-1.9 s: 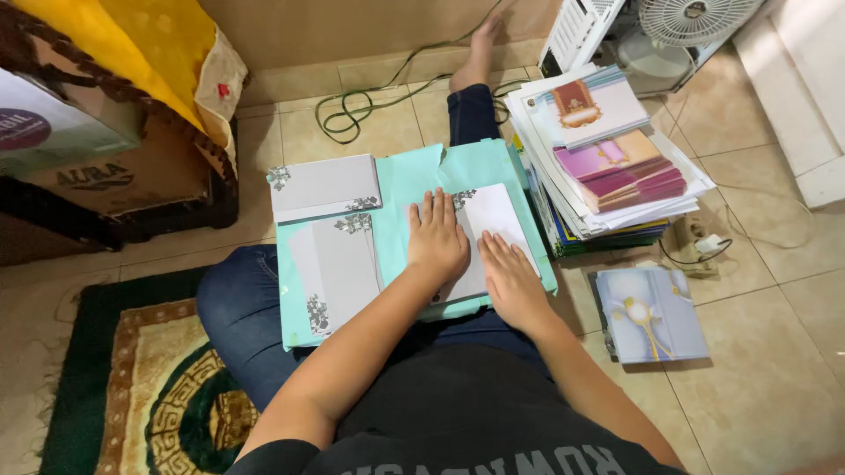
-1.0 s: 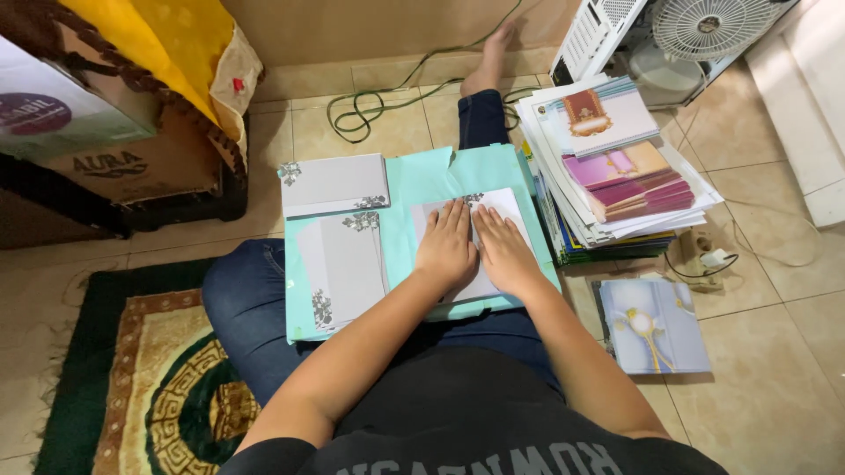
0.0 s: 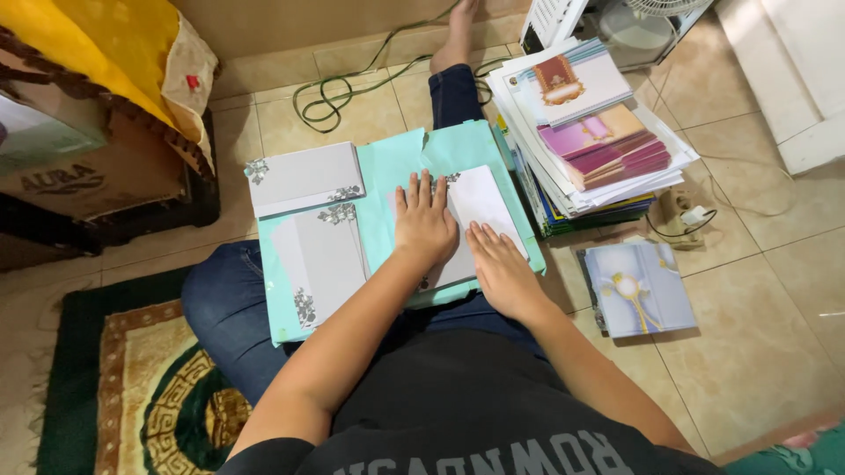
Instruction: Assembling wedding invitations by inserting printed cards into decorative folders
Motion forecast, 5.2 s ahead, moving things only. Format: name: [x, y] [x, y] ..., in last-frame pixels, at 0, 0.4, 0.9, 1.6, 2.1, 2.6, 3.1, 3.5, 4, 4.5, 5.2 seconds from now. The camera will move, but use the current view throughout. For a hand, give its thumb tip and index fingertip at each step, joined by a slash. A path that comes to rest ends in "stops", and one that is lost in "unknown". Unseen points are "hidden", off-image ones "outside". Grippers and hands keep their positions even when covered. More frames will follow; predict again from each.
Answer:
left hand: [446, 213]/[441, 180] [454, 227]/[451, 195] [448, 222]/[440, 188] [448, 220]/[439, 186] [447, 203]/[443, 175] [444, 208]/[437, 180] [444, 207]/[439, 180] [446, 204]/[442, 178] [450, 230]/[436, 195] [448, 205]/[447, 176] [443, 290]/[460, 249]
right hand: [477, 264]/[466, 232] [470, 240]/[456, 208] [463, 227]/[449, 197] [468, 233]/[449, 202] [475, 252]/[462, 223] [456, 209]/[443, 182] [474, 246]/[457, 215] [470, 242]/[450, 211] [456, 213]/[434, 186] [478, 264]/[463, 235] [475, 235]/[468, 236]

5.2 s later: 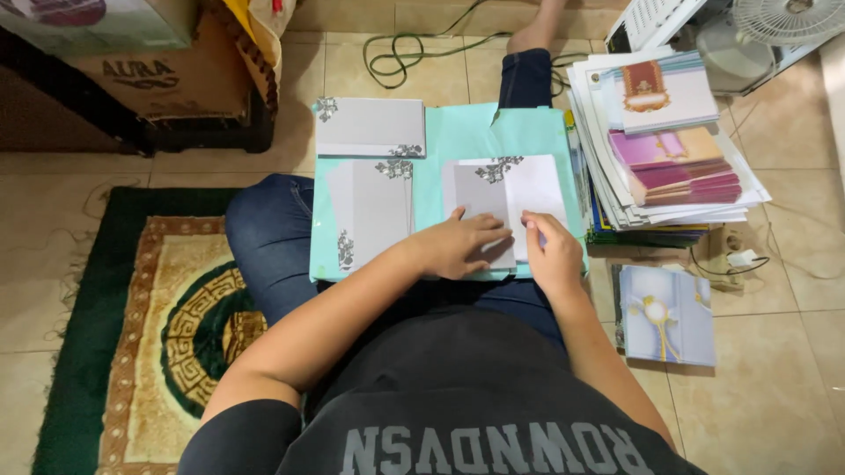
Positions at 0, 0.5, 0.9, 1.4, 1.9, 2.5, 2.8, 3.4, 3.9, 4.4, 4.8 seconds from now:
gray floral invitation card: [481, 215] [481, 214] [453, 188] [382, 217] stops
gray floral invitation card: hidden hidden [518, 205] [506, 213] [507, 209] [505, 200] [500, 205] [510, 201] [500, 208] [507, 208] [496, 208]
left hand: [484, 268]/[510, 232] [485, 279]/[520, 240] [433, 236]/[487, 201] [414, 289]/[418, 239] [435, 279]/[422, 286] [514, 216]/[513, 202] [510, 220]/[505, 203] [514, 210]/[508, 196] [518, 204]/[509, 200] [525, 209]/[511, 198] [490, 194]/[481, 157]
right hand: [529, 222]/[521, 222] [529, 222]/[523, 218] [529, 225]/[521, 218] [534, 229]/[531, 235] [529, 231]/[530, 240] [529, 213]/[528, 217] [542, 222]/[540, 221] [552, 217]/[564, 196] [539, 227]/[528, 207] [562, 231]/[549, 213] [517, 231]/[514, 203]

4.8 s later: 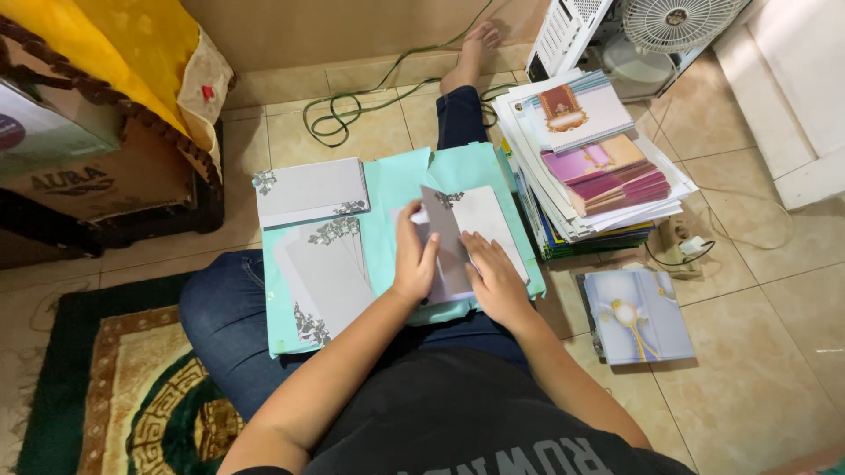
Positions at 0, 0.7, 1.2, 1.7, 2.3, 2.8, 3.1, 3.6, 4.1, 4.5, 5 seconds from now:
left hand: [433, 235]/[418, 202] [457, 246]/[455, 216] [452, 238]/[447, 204] [452, 236]/[447, 203] [453, 229]/[448, 199] [454, 231]/[443, 200] [455, 231]/[443, 200] [458, 252]/[450, 218] [452, 232]/[447, 202] stops
right hand: [467, 264]/[459, 238] [476, 271]/[462, 242] [477, 271]/[456, 243] [476, 270]/[462, 240] [469, 253]/[457, 225] [464, 236]/[450, 207] [475, 268]/[460, 235] [465, 250]/[454, 220] [477, 269]/[459, 239] [473, 257]/[453, 228] [463, 237]/[448, 209]

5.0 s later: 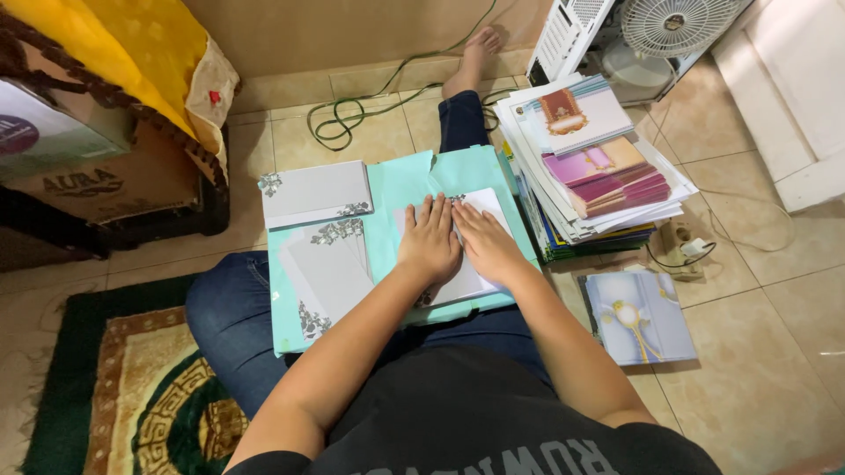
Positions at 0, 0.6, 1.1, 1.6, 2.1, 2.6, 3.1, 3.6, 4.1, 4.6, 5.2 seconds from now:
gray floral invitation card: [438, 251] [440, 250] [440, 250] [439, 250] [438, 251] [439, 250] [438, 250] [438, 252] [422, 252] [331, 275] [330, 278]
left hand: [454, 235]/[448, 204] [463, 252]/[463, 225] [457, 231]/[453, 203] [455, 235]/[449, 206] [459, 254]/[458, 221] [458, 244]/[458, 214] [481, 315]/[474, 251] [465, 305]/[478, 273] [439, 286]/[461, 259] [381, 325]/[383, 284] [305, 269]/[272, 254]
right hand: [465, 239]/[451, 211] [475, 263]/[465, 233] [480, 277]/[466, 246] [471, 252]/[459, 223] [466, 237]/[455, 208] [480, 278]/[468, 246] [474, 224]/[462, 202] [472, 224]/[461, 202] [473, 225]/[461, 204] [470, 224]/[460, 202] [472, 219]/[501, 199]

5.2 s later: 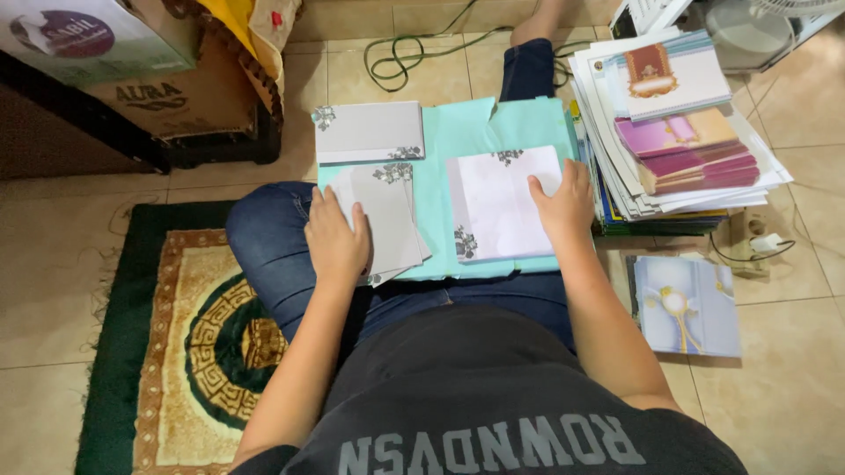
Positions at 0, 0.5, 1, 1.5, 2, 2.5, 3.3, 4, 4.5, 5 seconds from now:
mint green lap board: [452, 190] [450, 192] [452, 172] [446, 180] [451, 194] stops
gray floral invitation card: [382, 219] [381, 217] [383, 207] [387, 255] [387, 255] [387, 255] [385, 254] [332, 263] [325, 203] [406, 139]
loose pile of folded gray cards: [372, 224] [373, 221] [369, 211] [369, 212] [379, 228] [380, 227] [379, 232] [326, 242] [288, 194] [397, 134]
stack of unfolded white floral cards: [506, 205] [512, 207] [526, 200] [516, 203] [517, 210] [521, 214] [510, 210] stops
left hand: [357, 207]/[327, 187] [323, 197]/[328, 207] [306, 181]/[315, 190] [330, 191]/[320, 191] [354, 204]/[329, 202] [346, 201]/[328, 198] [358, 261]/[347, 292] [316, 245]/[304, 242] [296, 214]/[286, 206] [301, 136]/[291, 135]
right hand: [532, 178]/[566, 162] [541, 181]/[575, 171] [570, 171]/[601, 158] [548, 173]/[581, 166] [553, 182]/[577, 177] [556, 183]/[584, 179] [427, 255]/[432, 214] [362, 272]/[352, 231] [364, 231]/[366, 211] [428, 137]/[442, 126]

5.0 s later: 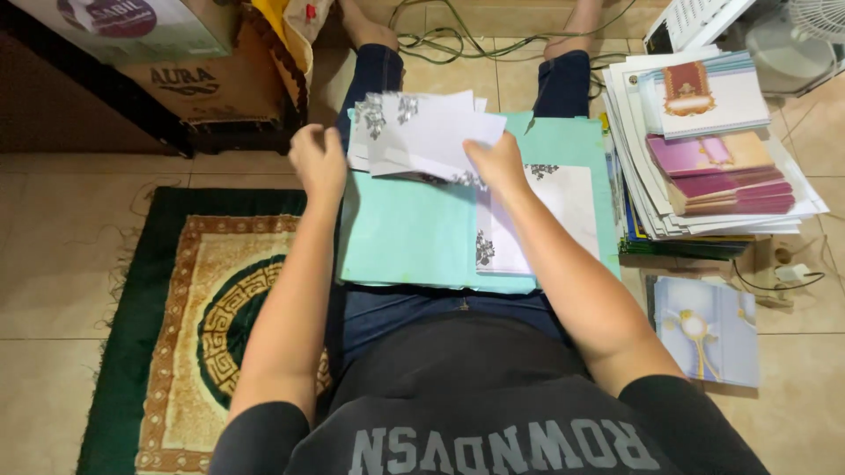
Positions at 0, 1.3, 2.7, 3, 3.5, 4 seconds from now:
stack of folded gray floral cards: [403, 142] [394, 201] [404, 200] stops
left hand: [331, 132]/[321, 130] [363, 219]/[315, 187] [371, 217]/[361, 200] [370, 214]/[361, 200] [375, 209]/[366, 199] [372, 207]/[365, 198]
right hand: [458, 142]/[473, 132] [440, 205]/[461, 155] [435, 203]/[433, 156] [389, 217]/[386, 190] [378, 209]/[372, 197] [456, 190]/[456, 181]

